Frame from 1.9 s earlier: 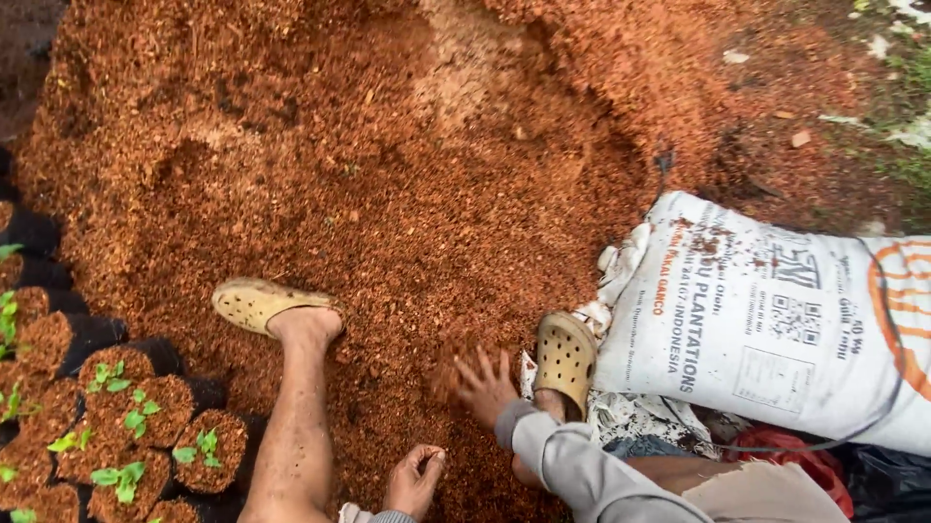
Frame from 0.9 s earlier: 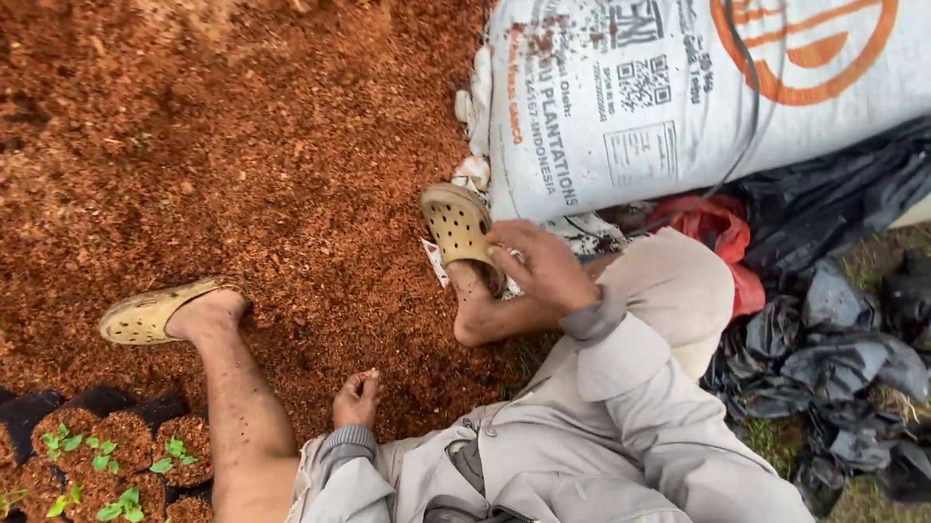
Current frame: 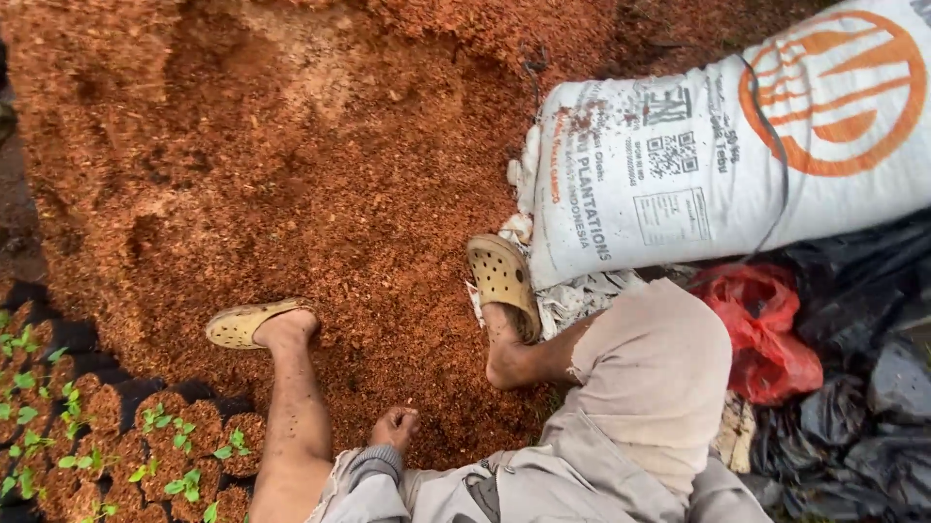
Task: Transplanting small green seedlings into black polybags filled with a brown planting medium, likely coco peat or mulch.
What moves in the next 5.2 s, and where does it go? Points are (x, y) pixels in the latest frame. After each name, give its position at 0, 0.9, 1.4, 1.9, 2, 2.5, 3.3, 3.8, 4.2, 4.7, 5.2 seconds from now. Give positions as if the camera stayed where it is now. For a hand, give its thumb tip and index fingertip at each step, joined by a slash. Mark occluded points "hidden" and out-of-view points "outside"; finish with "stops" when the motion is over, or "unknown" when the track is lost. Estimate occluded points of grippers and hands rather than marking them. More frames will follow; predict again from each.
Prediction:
small black polybag: hidden (670, 348) (679, 351) (764, 299) (795, 255) (413, 374) (460, 391) (457, 403) (432, 416) (435, 395) (435, 396)
left hand: (414, 417)/(414, 412) (392, 399)/(390, 399) (402, 400)/(403, 399) (422, 406)/(418, 402) (422, 408)/(422, 407) (409, 409)/(413, 411) (430, 401)/(427, 396) (427, 408)/(429, 406) (427, 401)/(424, 404) (420, 390)/(414, 396) (424, 388)/(416, 395)
right hand: (632, 297)/(635, 293) (702, 364)/(707, 356) (694, 360)/(696, 348) (782, 295)/(798, 295) (838, 262)/(850, 258) (418, 354)/(419, 353) (458, 380)/(466, 363) (425, 390)/(451, 384) (393, 400)/(414, 396) (407, 373)/(424, 378) (407, 375)/(426, 382)

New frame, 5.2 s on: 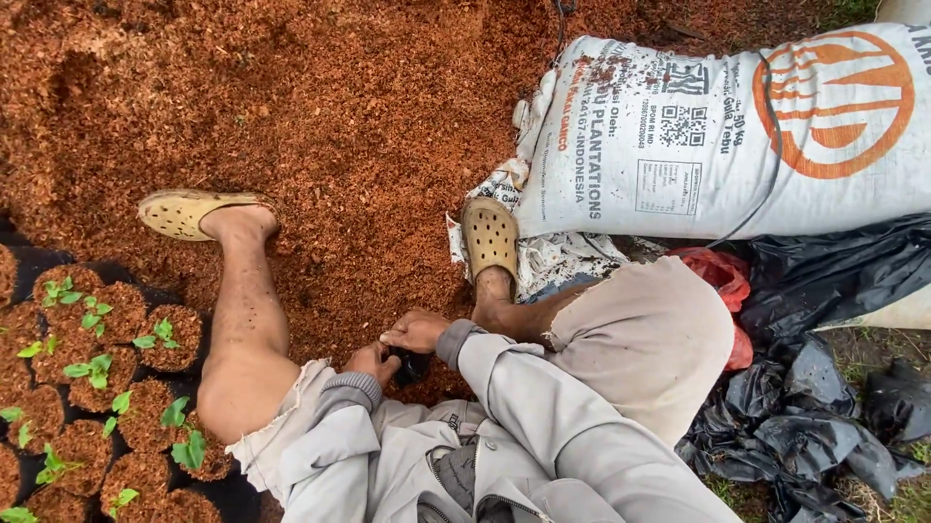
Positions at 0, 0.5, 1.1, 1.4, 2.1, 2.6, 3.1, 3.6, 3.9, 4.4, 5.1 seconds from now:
left hand: (394, 355)/(383, 362) (399, 349)/(389, 356) (391, 351)/(389, 344) (386, 358)/(384, 353) (385, 355)/(381, 353) (385, 361)/(383, 365) (381, 363)/(380, 368) (385, 361)/(383, 366) (389, 360)/(380, 367) (388, 360)/(369, 383) (371, 365)/(371, 360)
right hand: (384, 337)/(401, 348) (394, 327)/(411, 342) (413, 333)/(426, 335) (409, 334)/(421, 336) (417, 341)/(429, 342) (401, 342)/(413, 344) (405, 345)/(416, 347) (415, 349)/(432, 349) (414, 350)/(433, 352) (408, 332)/(419, 346) (407, 337)/(420, 355)

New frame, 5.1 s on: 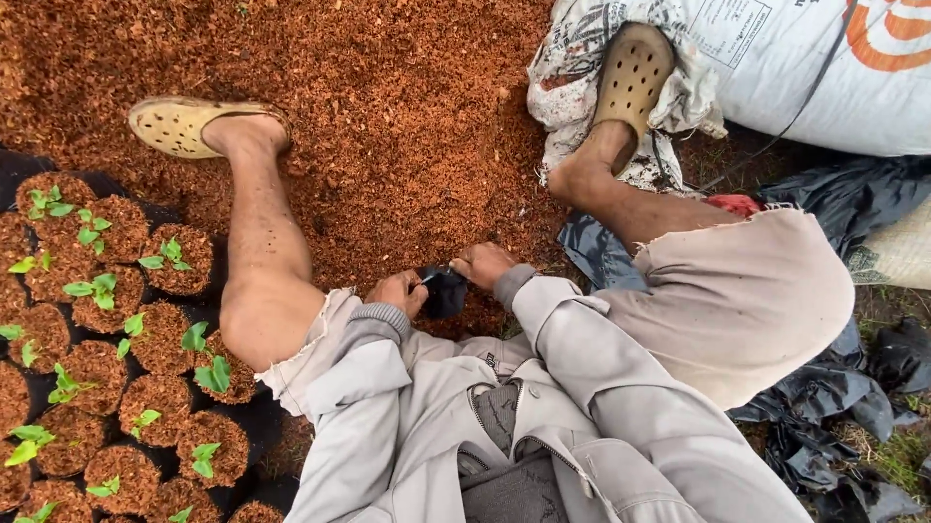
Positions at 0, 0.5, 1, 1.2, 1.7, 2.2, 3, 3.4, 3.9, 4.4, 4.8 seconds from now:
small black polybag: (442, 291) (438, 302) (441, 305) (440, 296) (446, 295) (438, 290) (431, 289) (441, 286) (448, 278) stops
crumpled empty white sack: (604, 90) (604, 90) (604, 90) (604, 90) (604, 90) (604, 90) (615, 111) (604, 153) (622, 133) stops
stack of flat dark polybags: (599, 251) (599, 251) (599, 251) (599, 251) (599, 251) (599, 251) (599, 251) (599, 251) (599, 251) (628, 241) (652, 269)
left hand: (420, 290)/(415, 285) (428, 293)/(416, 285) (437, 291)/(421, 278) (445, 289)/(424, 271) (426, 284)/(427, 266) (418, 284)/(422, 266) (408, 281)/(411, 269) (422, 282)/(428, 267) (428, 272)/(432, 259) (432, 269)/(438, 260) (433, 274)/(440, 264)
right hand: (454, 260)/(469, 279) (447, 270)/(459, 282) (431, 272)/(444, 285) (437, 264)/(449, 279) (443, 262)/(450, 273) outside (660, 125)/(650, 100) (647, 140)/(656, 134) (651, 134)/(653, 140) (634, 240)/(612, 217) (657, 270)/(666, 265)

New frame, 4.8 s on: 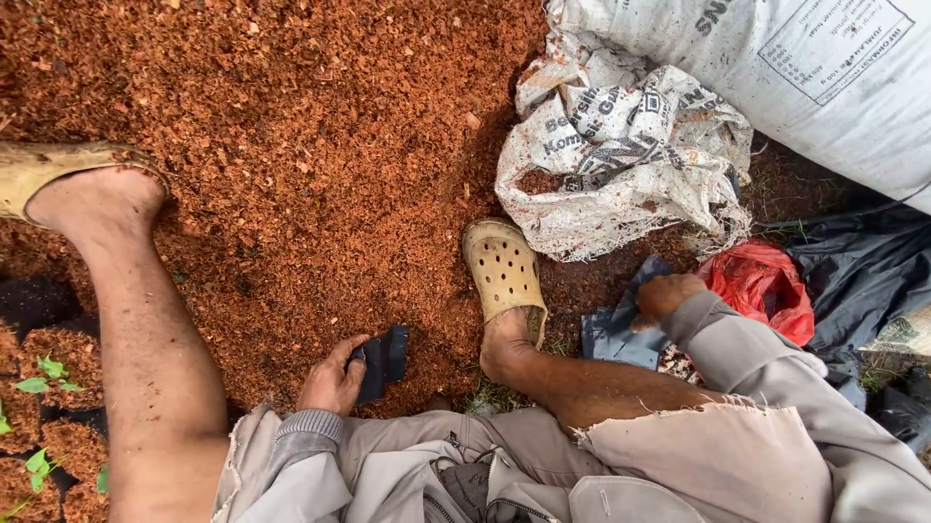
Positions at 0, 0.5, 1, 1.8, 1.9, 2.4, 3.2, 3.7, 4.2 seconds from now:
small black polybag: (380, 363) (377, 368) (379, 369) (372, 368) (369, 371) (376, 366) (362, 351) (367, 346) (342, 342)
stack of flat dark polybags: (626, 323) (583, 324) stops
left hand: (354, 365)/(366, 341) (353, 368)/(361, 341) (356, 368)/(364, 341) (355, 368)/(372, 342) (352, 370)/(370, 346) (361, 375)/(376, 350) (348, 363)/(360, 337) (350, 357)/(364, 330) (325, 347)/(334, 317)
right hand: (631, 321)/(645, 310) (541, 229)/(499, 195) (581, 166)/(561, 130) (423, 96)/(457, 57) (424, 114)/(463, 79) (372, 159)/(413, 134) (431, 379)/(457, 369) (410, 213)/(426, 196) (381, 340)/(396, 329)

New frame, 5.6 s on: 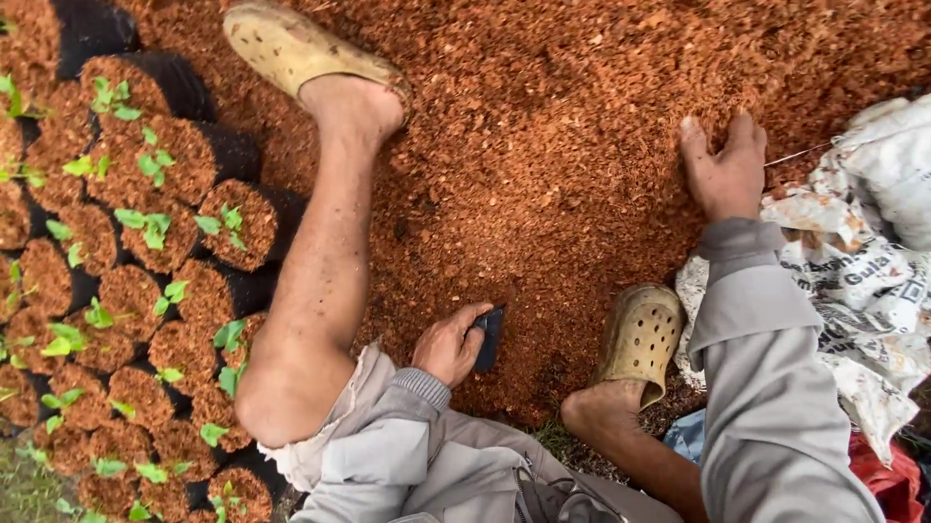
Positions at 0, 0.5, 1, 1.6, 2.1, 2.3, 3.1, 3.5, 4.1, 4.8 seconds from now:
small black polybag: (487, 336) (390, 300) (438, 325) (475, 329) (481, 309) (489, 313) (481, 300) (476, 295) (507, 304) (497, 332)
left hand: (471, 336)/(484, 307) (356, 311)/(360, 278) (413, 314)/(422, 289) (470, 302)/(473, 281) (469, 309)/(462, 291) (463, 302)/(465, 303) (448, 292)/(441, 300) (454, 281)/(442, 270) (457, 308)/(454, 283) (454, 308)/(459, 288)
right hand: (686, 134)/(736, 116) (455, 362)/(437, 330) (578, 244)/(573, 219) (490, 328)/(495, 301) (506, 320)/(503, 326) (514, 316)/(512, 323) (502, 316)/(502, 309) (492, 348)/(493, 332) (559, 334)/(560, 313) (529, 349)/(524, 320)

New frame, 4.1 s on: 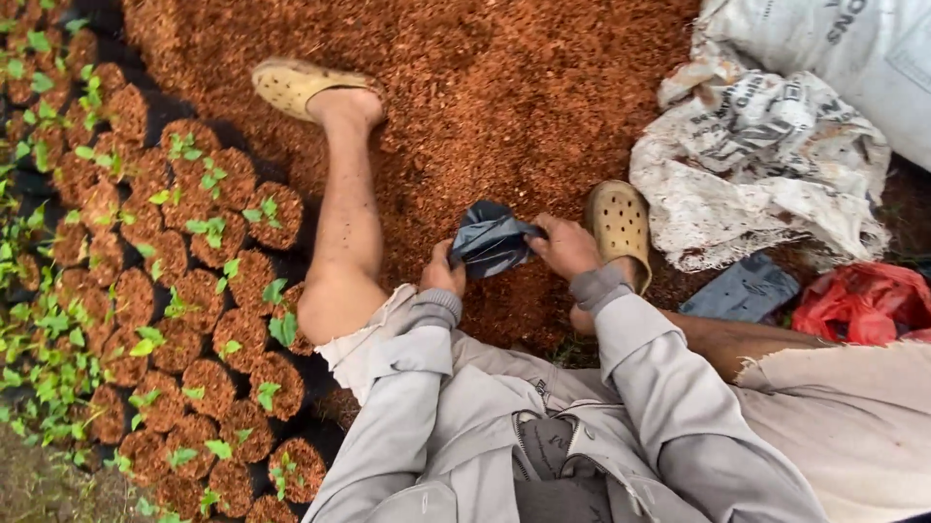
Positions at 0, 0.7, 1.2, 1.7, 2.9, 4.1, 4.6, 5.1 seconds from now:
small black polybag: (492, 240) (490, 266) (484, 250) (512, 266) (512, 268) (503, 260) stops
crumpled empty white sack: (756, 167) (756, 167) (756, 167) (756, 167) (756, 167) (732, 189) (728, 190) (714, 192)
left hand: (456, 261)/(450, 245) (453, 260)/(456, 251) (451, 250)/(450, 236) (340, 74)/(365, 66) (320, 86)/(354, 69) (320, 53)/(352, 46) (317, 52)/(351, 46) (323, 34)/(354, 38)
right hand: (535, 241)/(533, 228) (511, 252)/(506, 241) outside outside outside (829, 250)/(846, 226) (899, 246)/(895, 256) (772, 222)/(788, 200)

